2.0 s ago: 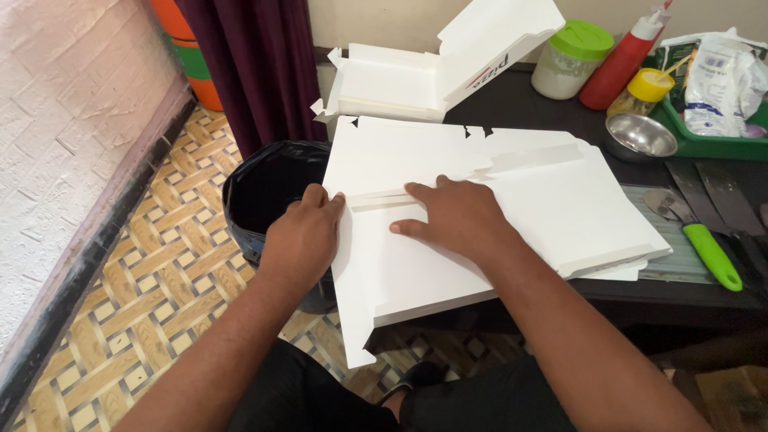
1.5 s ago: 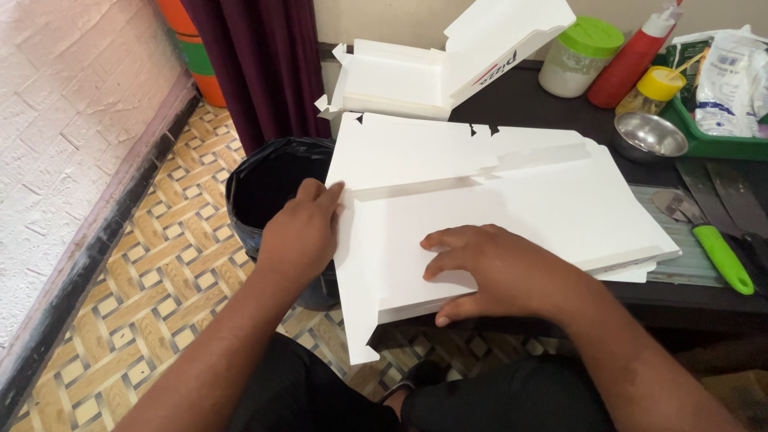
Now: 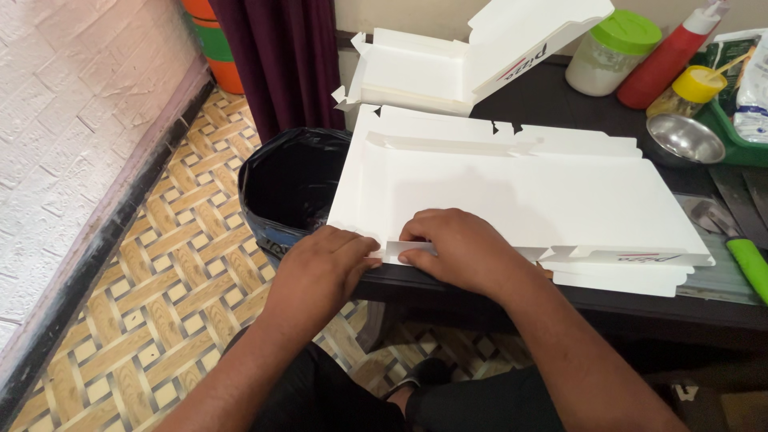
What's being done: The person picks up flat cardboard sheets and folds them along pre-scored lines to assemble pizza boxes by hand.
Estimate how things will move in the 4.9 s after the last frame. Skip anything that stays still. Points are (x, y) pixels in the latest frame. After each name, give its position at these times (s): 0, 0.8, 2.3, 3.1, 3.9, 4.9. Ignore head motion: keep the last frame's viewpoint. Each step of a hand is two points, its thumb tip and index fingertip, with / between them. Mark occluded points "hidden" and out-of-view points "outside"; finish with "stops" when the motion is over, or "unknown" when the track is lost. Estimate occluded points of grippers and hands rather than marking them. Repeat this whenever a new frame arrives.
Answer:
white cardboard pizza box: (514, 202) (515, 204) (520, 196) (534, 173) (542, 186) (538, 183)
left hand: (379, 263)/(373, 244) (383, 249)/(373, 240) (519, 233)/(513, 235) (533, 239)/(543, 239) (458, 161)/(461, 157) (452, 167)/(454, 174)
right hand: (405, 260)/(410, 253) (398, 250)/(419, 241) (574, 244)/(581, 233) (557, 250)/(552, 238) (505, 146)/(492, 111) (490, 138)/(483, 140)

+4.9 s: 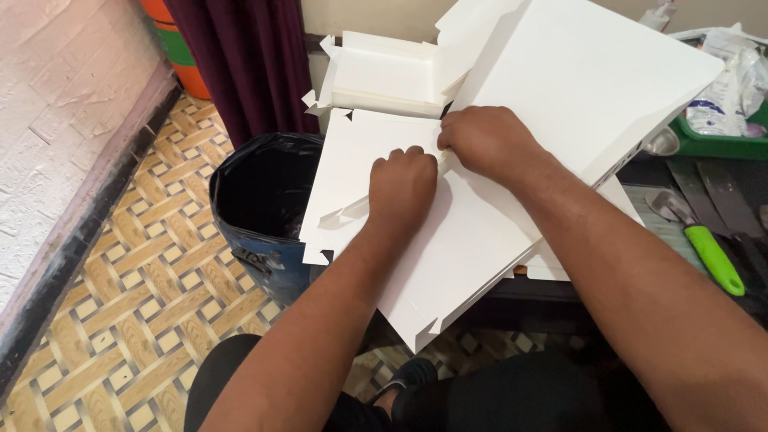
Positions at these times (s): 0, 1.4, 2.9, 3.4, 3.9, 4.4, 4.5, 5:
white cardboard pizza box: (504, 186) (495, 196) (473, 204) (449, 136) (426, 130) (405, 94) (395, 57) (380, 2)
left hand: (419, 173)/(421, 180) (370, 302)/(361, 299) (316, 307)/(322, 299) (229, 237)/(254, 227) (208, 209)/(241, 191) (236, 136)/(208, 93) (227, 96)/(192, 50) (264, 7)/outside
right hand: (454, 144)/(448, 145) (559, 212)/(648, 161) (589, 211)/(578, 199) (582, 175)/(569, 145) (539, 171)/(529, 140) (436, 162)/(478, 120) (434, 119)/(465, 94) (406, 22)/outside

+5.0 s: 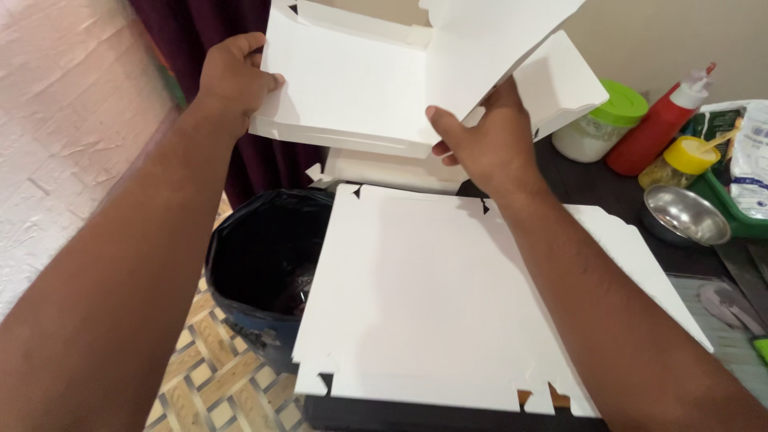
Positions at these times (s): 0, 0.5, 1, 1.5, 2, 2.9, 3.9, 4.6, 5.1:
white cardboard pizza box: (402, 78) (401, 115) (395, 110) (396, 106) (400, 111) (367, 122) (405, 130) stops
stack of nested folded pizza boxes: (438, 168) (438, 168) (472, 125) (469, 127) (463, 142) (459, 129) (471, 145) (466, 145) (477, 142)
left hand: (277, 79)/(261, 41) (300, 114)/(297, 96) (289, 114)/(289, 99) (282, 109)/(282, 95) (281, 99)/(287, 91) (286, 129)/(273, 120) (315, 133)/(310, 132) (310, 136)/(302, 133) (321, 137)/(301, 115)
right hand: (432, 109)/(473, 73) (474, 183)/(489, 186) (454, 139)/(473, 140) (451, 168)/(467, 164) (450, 168)/(465, 161) (450, 170)/(466, 158) stops

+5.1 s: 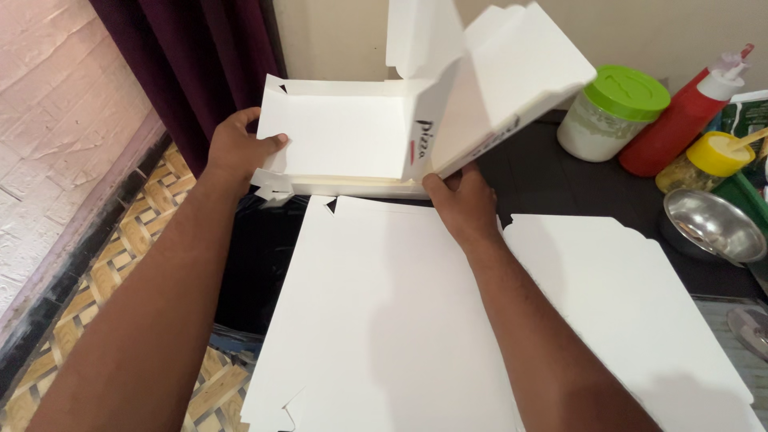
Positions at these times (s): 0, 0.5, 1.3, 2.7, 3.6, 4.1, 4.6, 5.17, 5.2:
white cardboard pizza box: (384, 126) (390, 130) (368, 110) outside outside outside outside outside outside
stack of nested folded pizza boxes: (462, 144) (461, 147) (410, 238) outside outside outside outside outside outside
left hand: (286, 141)/(265, 115) (295, 145)/(296, 160) (134, 202)/(196, 195) outside outside outside outside outside outside
right hand: (430, 179)/(447, 160) (401, 176)/(440, 160) (484, 122)/(504, 93) outside outside outside outside outside outside

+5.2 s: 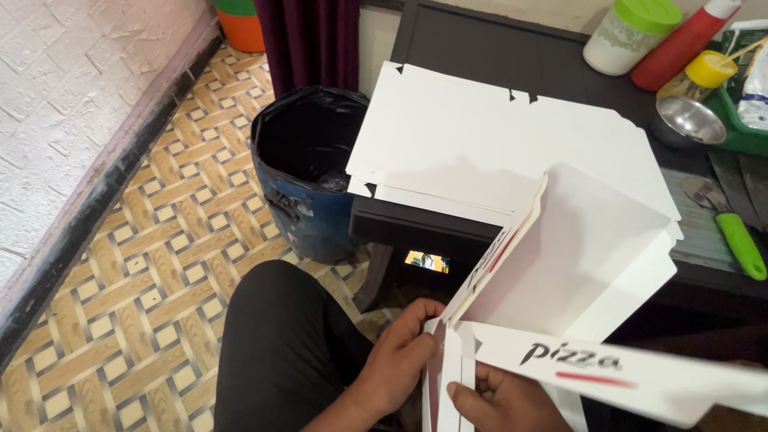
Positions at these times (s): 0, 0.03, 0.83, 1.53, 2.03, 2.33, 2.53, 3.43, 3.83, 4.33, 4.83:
white cardboard pizza box: (540, 372) (541, 375) (536, 343) (488, 279) (475, 302) (466, 297) (456, 312) (398, 94) (393, 98) (480, 77) (533, 40)
stack of nested folded pizza boxes: (504, 300) (505, 301) (503, 286) (520, 140) (365, 323) (357, 354) (360, 350) (310, 171) (310, 141) (371, 63) (419, 11)
left hand: (435, 341)/(452, 321) (435, 342)/(452, 321) (446, 327)/(469, 310) (401, 274)/(406, 269) (393, 279)/(393, 300) (377, 268)/(393, 284) (380, 261)/(386, 289) (307, 52)/(318, 70) (325, 47)/(335, 73) (217, 94)/(297, 83) (336, 134)/(332, 109)
right hand: (453, 389)/(446, 376) (450, 389)/(446, 375) (458, 357)/(467, 386) (599, 365)/(628, 379) (567, 290)/(561, 264) (564, 287)/(543, 273) (545, 284)/(518, 284) (489, 167)/(489, 108) (491, 123)/(480, 96) (598, 37)/(562, 54) (643, 51)/(620, 56)

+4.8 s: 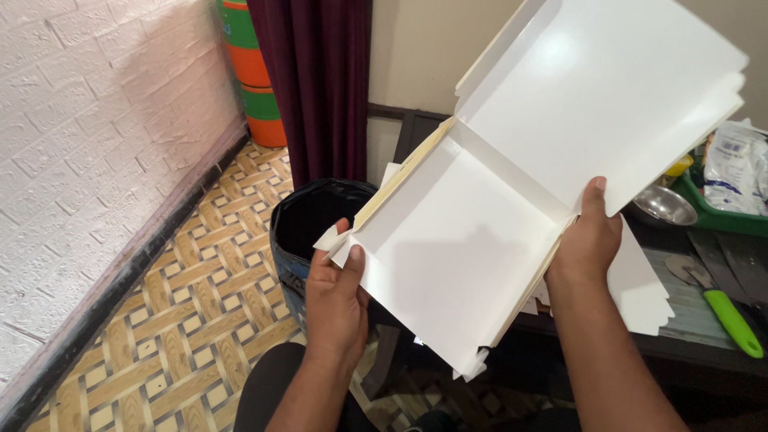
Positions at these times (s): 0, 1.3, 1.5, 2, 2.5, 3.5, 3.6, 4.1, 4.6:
white cardboard pizza box: (510, 174) (487, 184) (490, 185) (473, 220) (479, 135) (467, 142) stops
stack of nested folded pizza boxes: (420, 156) (482, 286) (483, 286) (463, 296) (471, 183) (469, 169) stops
left hand: (353, 247)/(350, 223) (308, 247)/(336, 246) (373, 260)/(371, 259) (336, 264)/(340, 258) (371, 136)/(370, 130) (396, 229)/(385, 203) stops
right hand: (600, 182)/(586, 181) (559, 206)/(550, 203) (558, 207)/(552, 202) (529, 256)/(524, 252) (512, 147)/(523, 138) (563, 309)/(550, 293) (569, 304)/(557, 288) (595, 385)/(582, 364) (516, 358)/(501, 342)

